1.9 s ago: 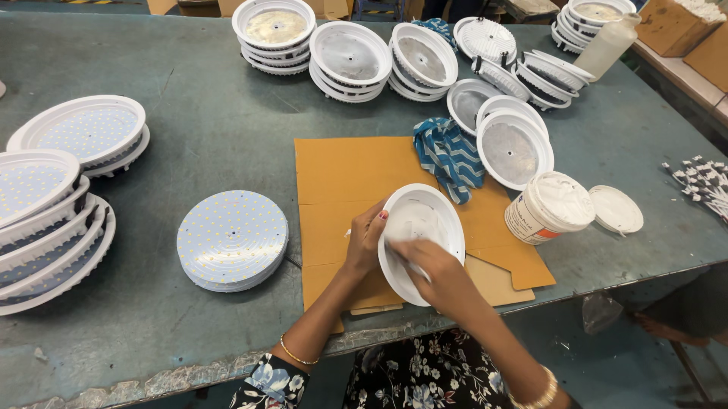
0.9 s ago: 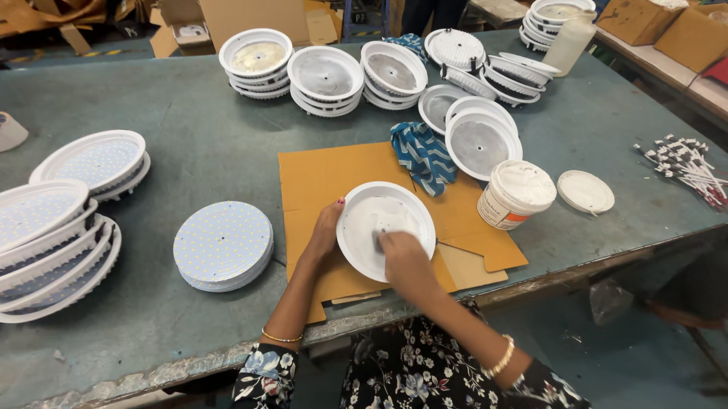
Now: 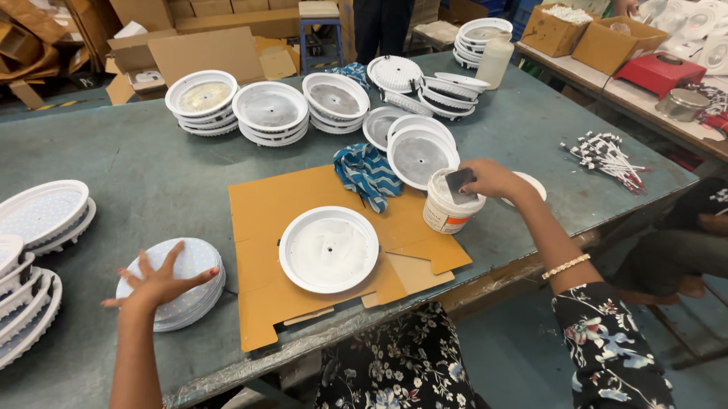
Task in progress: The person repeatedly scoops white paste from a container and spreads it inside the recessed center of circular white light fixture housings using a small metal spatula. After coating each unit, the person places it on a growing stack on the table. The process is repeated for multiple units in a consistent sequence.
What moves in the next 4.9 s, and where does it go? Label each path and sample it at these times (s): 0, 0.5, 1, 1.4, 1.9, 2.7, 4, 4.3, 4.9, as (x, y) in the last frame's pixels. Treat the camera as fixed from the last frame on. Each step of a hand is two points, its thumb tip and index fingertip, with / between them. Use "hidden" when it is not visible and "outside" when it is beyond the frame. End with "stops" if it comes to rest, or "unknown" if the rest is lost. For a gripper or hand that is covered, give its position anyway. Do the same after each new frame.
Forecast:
small metal spatula: (461, 185) (455, 183) (460, 177) (461, 182) (463, 179) (477, 175) (350, 289) (378, 278) (374, 283)
round LED circuit board: (169, 278) (169, 278) (169, 278) (169, 278) (168, 276) (173, 226) (359, 290) (361, 295) (370, 303)
left hand: (221, 275)/(182, 243) (224, 270)/(160, 239) (232, 267)/(166, 236) (232, 261)/(168, 234) (217, 256)/(159, 236) (179, 221)/(165, 198) (310, 277)/(356, 260) (324, 276)/(366, 264) (342, 278)/(378, 278)
right hand: (462, 192)/(460, 179) (455, 187)/(460, 166) (454, 179)/(469, 164) (461, 187)/(465, 173) (462, 182)/(471, 164) (476, 177)/(481, 166) (372, 315)/(349, 293) (396, 288)/(379, 269) (385, 294)/(368, 274)

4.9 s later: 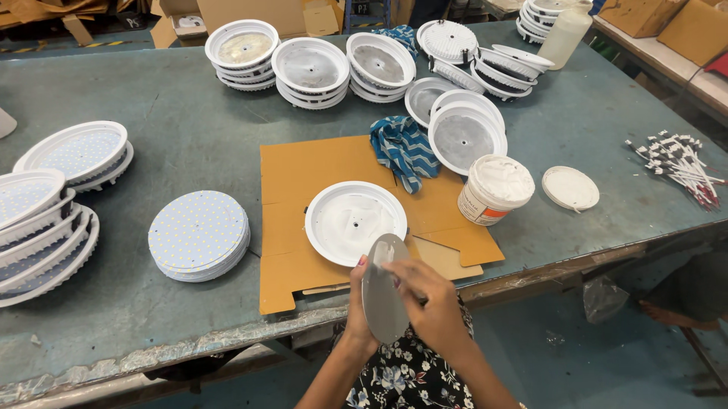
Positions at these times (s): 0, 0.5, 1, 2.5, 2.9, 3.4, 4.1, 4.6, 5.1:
small metal spatula: (392, 273) (422, 260) (425, 264) (431, 270) (396, 285) (405, 274) (415, 286) (423, 267) (393, 305)
round LED circuit board: (386, 289) (388, 286) (395, 286) (383, 267) (377, 262) (379, 265) (379, 261) (386, 261) (371, 264)
left hand: (360, 260)/(397, 264) (370, 280)/(387, 245) (389, 277)/(396, 236) (345, 242)/(386, 235) (339, 248)/(370, 232) (339, 248)/(375, 232) (347, 251)/(381, 239) (367, 262)/(372, 224) (327, 257)/(367, 233)
right hand: (404, 285)/(388, 263) (419, 254)/(424, 258) (412, 268)/(413, 260) (428, 275)/(414, 255) (410, 309)/(398, 275) (417, 288)/(400, 267) (412, 288)/(408, 274) (417, 264)/(417, 260) (408, 315)/(386, 290)

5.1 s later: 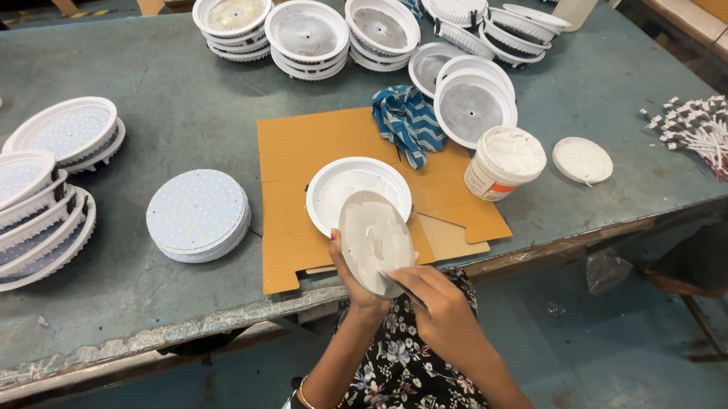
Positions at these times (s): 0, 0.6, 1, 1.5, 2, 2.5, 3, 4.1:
small metal spatula: (400, 286) (402, 294) (418, 261) (422, 230) (384, 289) (415, 259) (399, 247) (458, 205)
round LED circuit board: (377, 244) (379, 246) (376, 241) (383, 243) (379, 249) (381, 258) (388, 259) (7, 176)
left hand: (332, 239)/(372, 213) (331, 233)/(373, 210) (341, 245)/(372, 216) (360, 249)/(371, 210) (338, 240)/(378, 223) (333, 237)/(379, 218) (343, 237)/(386, 219) (357, 201)/(325, 178)
right hand: (415, 296)/(394, 271) (413, 297)/(394, 275) (412, 263)/(415, 258) (409, 236)/(406, 230) (399, 293)/(376, 267) (427, 263)/(406, 240) (412, 263)/(396, 230) (460, 207)/(455, 206)

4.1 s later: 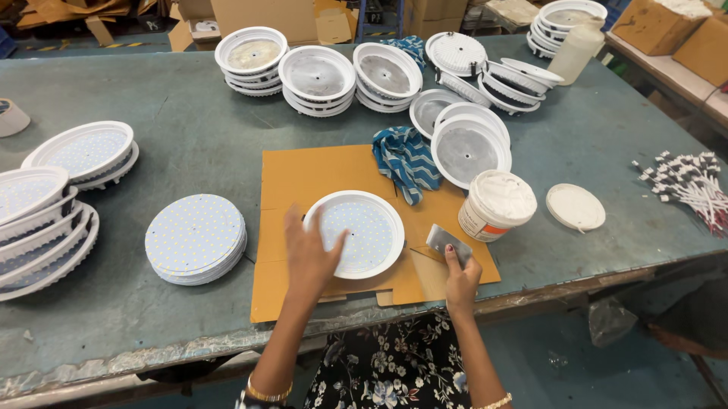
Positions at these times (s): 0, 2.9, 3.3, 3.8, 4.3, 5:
small metal spatula: (448, 244) (440, 245) (438, 247) (440, 250) (445, 251) (510, 197)
white round light housing: (469, 153) (469, 153) (469, 153) (467, 155) (404, 113) (355, 257)
left hand: (346, 235)/(317, 210) outside (359, 189)/(369, 185) (454, 142)/(450, 146) (382, 119)/(387, 102) (314, 239)/(333, 238)
right hand: (450, 247)/(446, 245) (439, 246)/(444, 251) (440, 248)/(439, 250) (445, 249)/(438, 249) (448, 253)/(441, 252) (519, 202)/(506, 191)

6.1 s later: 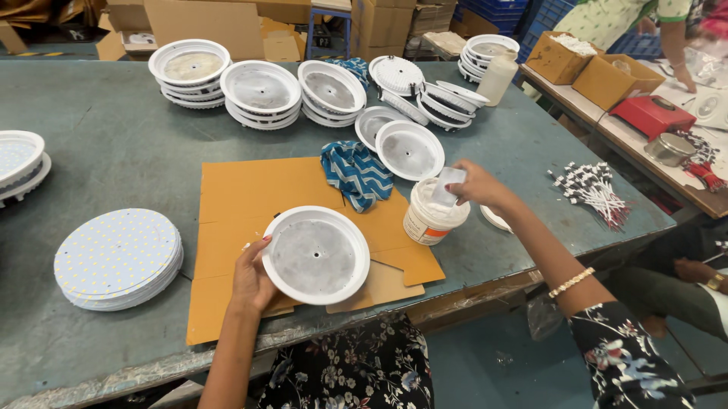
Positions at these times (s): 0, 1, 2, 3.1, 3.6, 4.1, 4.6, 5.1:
small metal spatula: (448, 186) (330, 263) (358, 249) (370, 268) (371, 312) (370, 277) (368, 245) (378, 248)
white round light housing: (315, 254) (323, 271) (350, 269) (351, 267) (359, 273) stops
left hand: (265, 241)/(280, 233) (274, 264)/(282, 247) (331, 257)/(327, 233) (323, 239)/(325, 225) (347, 262)/(335, 240) (326, 258)/(323, 240) (324, 263)/(322, 243) (325, 269)/(320, 246)
right hand: (447, 188)/(448, 174) (346, 294)/(328, 268) (351, 256)/(345, 239) (381, 279)/(369, 264) (368, 314)/(368, 307) (377, 284)/(365, 273) (371, 248)/(365, 236) (373, 247)/(378, 252)

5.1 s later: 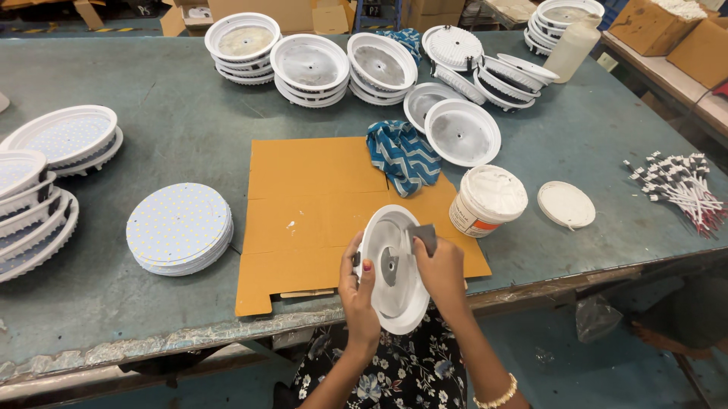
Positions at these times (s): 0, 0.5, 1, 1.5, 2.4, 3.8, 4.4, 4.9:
small metal spatula: (421, 239) (385, 287) (396, 248) (418, 243) (413, 274) (388, 287) (410, 294) (412, 266)
left hand: (365, 260)/(361, 235) (360, 252)/(363, 228) (361, 246)/(365, 224) (358, 245)/(361, 226) (357, 246)/(361, 225) (360, 266)/(355, 240) (344, 245)/(351, 225) (347, 251)/(351, 229)
right hand: (415, 238)/(421, 242) (387, 291)/(371, 268) (402, 257)/(388, 241) (416, 248)/(407, 235) (413, 280)/(402, 265) (386, 287)/(384, 283) (432, 304)/(399, 289) (419, 272)/(408, 259)

